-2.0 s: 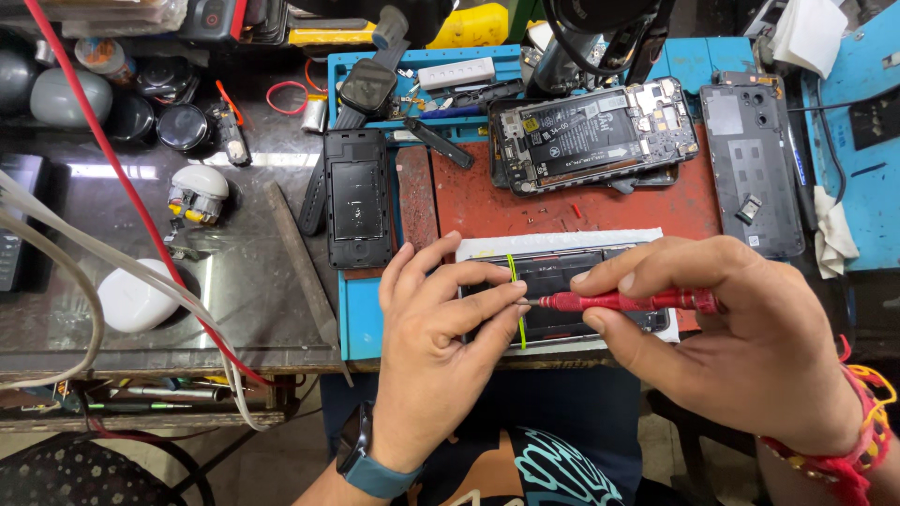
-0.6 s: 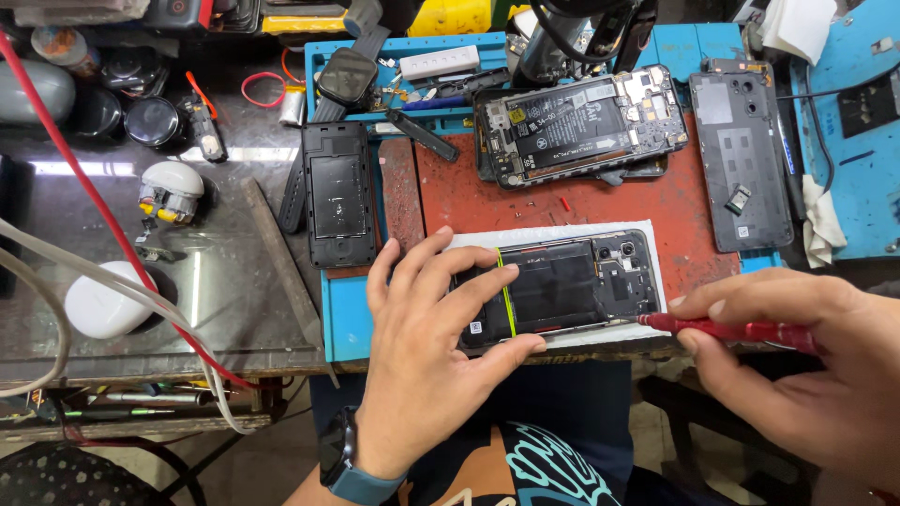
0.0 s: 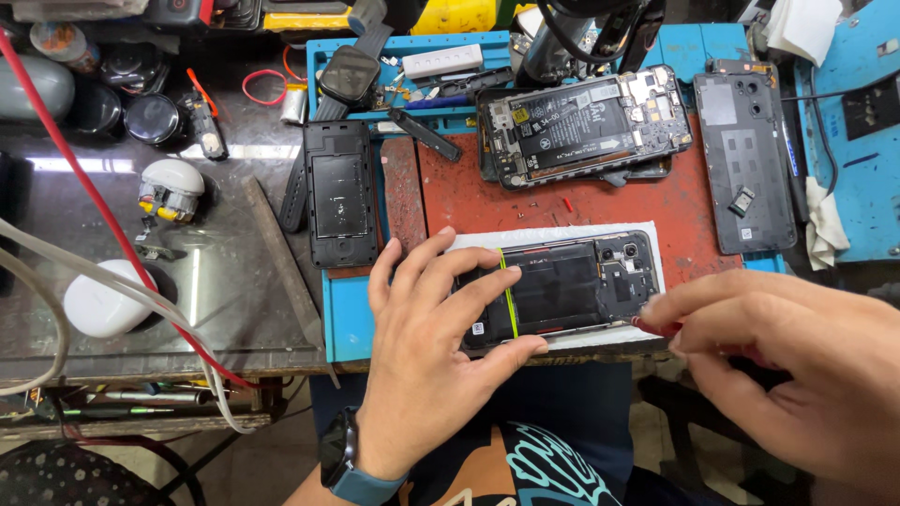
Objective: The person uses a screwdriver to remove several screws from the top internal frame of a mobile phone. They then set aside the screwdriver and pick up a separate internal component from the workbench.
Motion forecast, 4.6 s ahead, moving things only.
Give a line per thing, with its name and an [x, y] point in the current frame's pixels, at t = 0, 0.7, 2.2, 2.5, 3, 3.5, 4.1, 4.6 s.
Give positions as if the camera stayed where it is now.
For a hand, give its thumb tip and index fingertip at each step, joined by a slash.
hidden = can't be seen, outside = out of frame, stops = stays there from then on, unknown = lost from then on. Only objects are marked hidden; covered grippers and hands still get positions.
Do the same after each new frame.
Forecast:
red precision screwdriver: [724, 342] [705, 318] [667, 212] [623, 201] [634, 199] [633, 287] [621, 308] [634, 307]
left hand: [537, 348]/[513, 278] [537, 350]/[512, 279] [535, 351]/[511, 281] [537, 354]/[511, 282] [540, 357]/[513, 281] [520, 325]/[506, 287] [513, 319]/[509, 304] [519, 328]/[505, 289]
right hand: [679, 344]/[689, 324] [662, 332]/[687, 291] [639, 228]/[690, 172] [598, 213]/[634, 168] [610, 211]/[650, 170] [613, 309]/[655, 253] [595, 328]/[633, 285] [619, 327]/[660, 292]

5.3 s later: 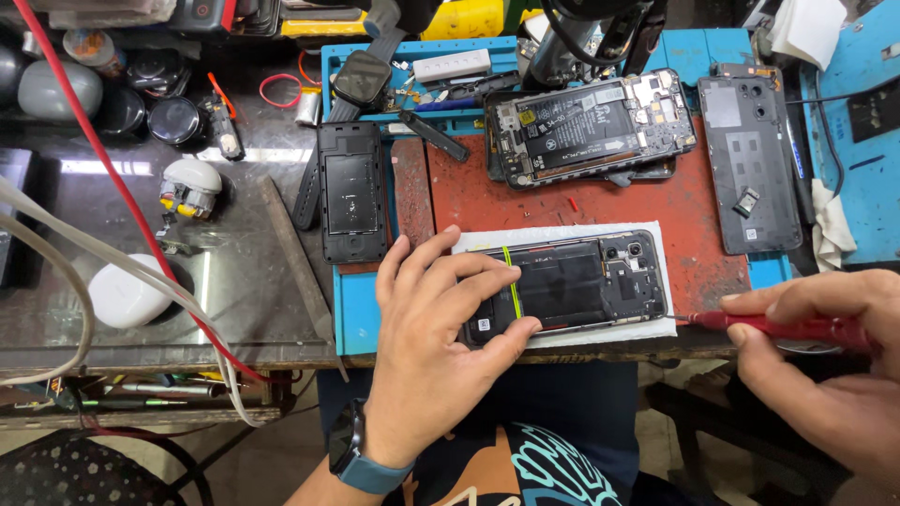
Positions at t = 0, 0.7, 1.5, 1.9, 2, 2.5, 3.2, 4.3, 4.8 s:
red precision screwdriver: [773, 326] [751, 321] [761, 319] [752, 312] [752, 315] [804, 257] [607, 206] [598, 297] [595, 300]
left hand: [529, 327]/[513, 278] [527, 327]/[511, 279] [529, 325]/[514, 278] [531, 325]/[515, 277] [532, 325]/[517, 277] [493, 357]/[472, 269] [505, 360]/[482, 277] [500, 323]/[497, 302] [498, 322]/[496, 303]
right hand: [741, 333]/[784, 297] [724, 326]/[749, 301] [721, 316]/[749, 279] [714, 314]/[741, 269] [718, 317]/[735, 279] [754, 268]/[825, 197] [592, 216]/[622, 170] [584, 313]/[611, 265] [581, 317]/[605, 273]

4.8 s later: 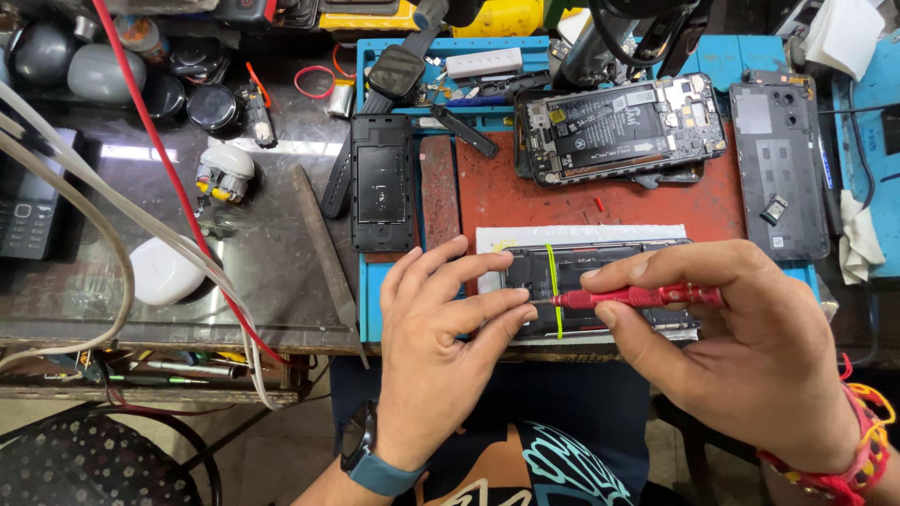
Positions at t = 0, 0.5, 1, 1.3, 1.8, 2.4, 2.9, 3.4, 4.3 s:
red precision screwdriver: [629, 297] [618, 288] [608, 287] [597, 290] [600, 293] [582, 286] [580, 285] [603, 334] [579, 317]
left hand: [525, 316]/[523, 297] [521, 354]/[524, 335] [520, 364]/[522, 347] [520, 362]/[522, 346] [520, 361]/[521, 344] [519, 357]/[523, 343] [521, 348]/[520, 331] [518, 342]/[514, 329] [524, 344]/[495, 273]
right hand: [613, 313]/[641, 270] [601, 303]/[632, 266] [588, 302]/[617, 265] [584, 310]/[595, 278] [577, 316]/[590, 277] [580, 321]/[579, 273] [572, 316]/[568, 268] [581, 356]/[596, 317] [560, 334]/[579, 297]

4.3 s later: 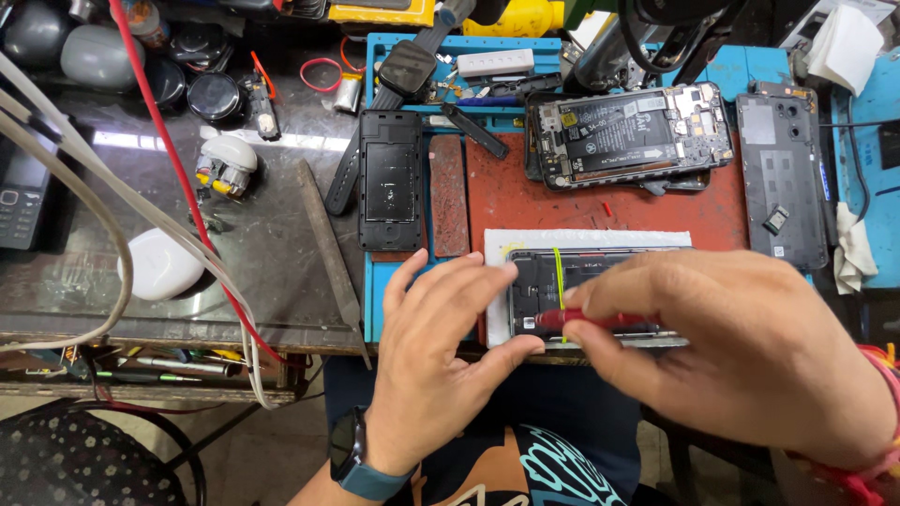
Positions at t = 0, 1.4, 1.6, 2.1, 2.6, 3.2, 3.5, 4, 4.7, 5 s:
red precision screwdriver: [598, 320] [567, 277] [565, 271] [567, 275] [606, 265] [753, 211] [723, 226] [729, 228] [746, 225] [699, 276]
white padding sheet: [591, 290] [591, 290] [591, 290] [591, 290] [591, 290] [591, 290] [599, 295] [601, 304] [602, 301] [597, 297]
left hand: [533, 346]/[507, 274] [538, 346]/[496, 250] [537, 347]/[495, 250] [538, 347]/[502, 253] [545, 360]/[504, 250] [542, 358]/[504, 242] [542, 358]/[508, 247] [541, 365]/[515, 261] [548, 357]/[512, 249] [560, 360]/[523, 265]
right hand: [576, 338]/[600, 300] [552, 310]/[562, 260] [558, 305]/[560, 245] [557, 311]/[553, 256] [587, 286]/[601, 191] [754, 212]/[837, 150] [725, 230]/[792, 159] [740, 229]/[806, 172] [742, 222]/[819, 169] [695, 281]/[775, 206]

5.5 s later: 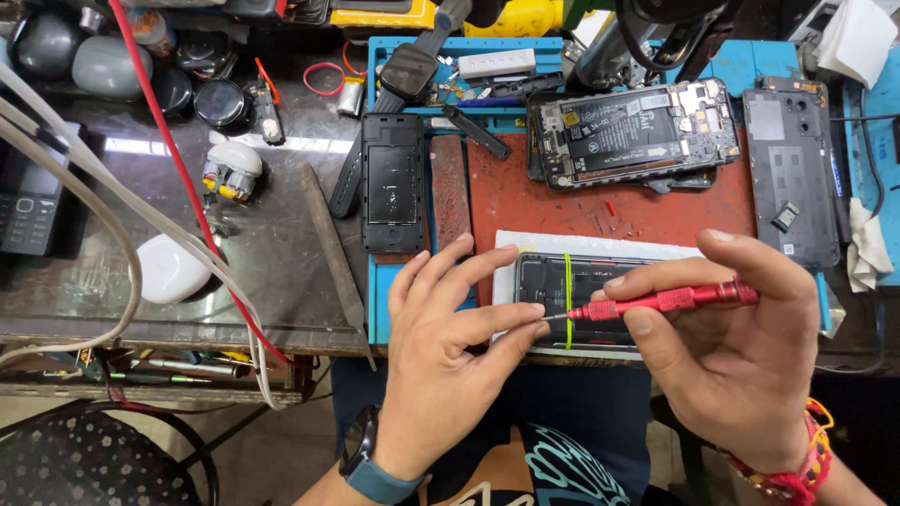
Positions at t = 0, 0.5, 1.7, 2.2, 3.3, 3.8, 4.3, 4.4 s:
red precision screwdriver: [651, 304] [645, 321] [627, 254] [598, 241] [569, 234] [575, 236] [698, 206] [715, 209]
left hand: [539, 335]/[535, 313] [537, 334]/[529, 321] [544, 338]/[524, 293] [542, 338]/[523, 296] stops
right hand: [638, 314]/[713, 233] [625, 334]/[694, 263] [604, 269]/[653, 198] [574, 255]/[598, 181] [557, 265]/[553, 195] [566, 266]/[553, 199] [663, 209]/[696, 150] [687, 206]/[721, 153]

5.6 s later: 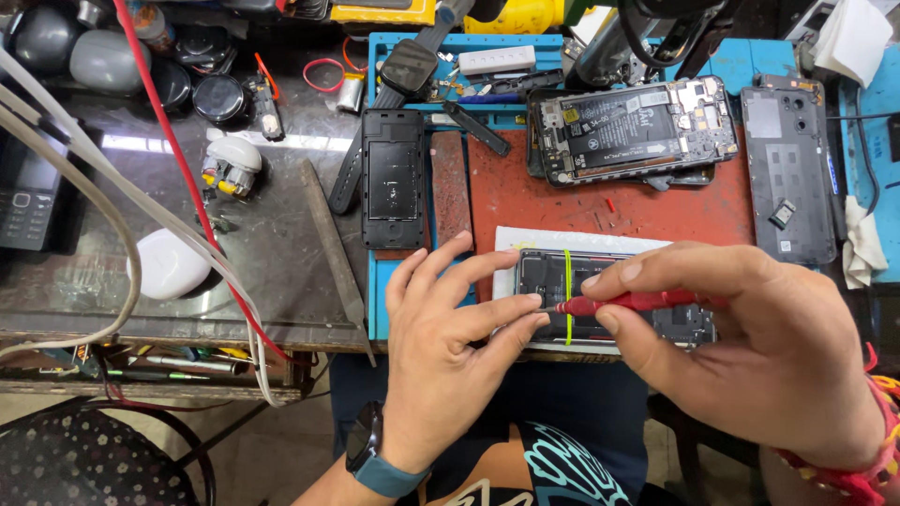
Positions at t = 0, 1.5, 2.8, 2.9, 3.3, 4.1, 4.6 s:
red precision screwdriver: [633, 302] [613, 235] [581, 236] [578, 226] [579, 228] [720, 191] [732, 202]
left hand: [537, 325]/[535, 302] [539, 324]/[506, 248] [538, 325]/[507, 254] [537, 323]/[508, 255] [524, 331]/[514, 259] [532, 344]/[526, 284] [532, 341]/[526, 284]
right hand: [617, 315]/[645, 263] [586, 254]/[601, 212] [575, 263]/[570, 204] [559, 262]/[558, 175] [564, 256]/[560, 187] [679, 197]/[726, 136] [706, 210]/[745, 159]

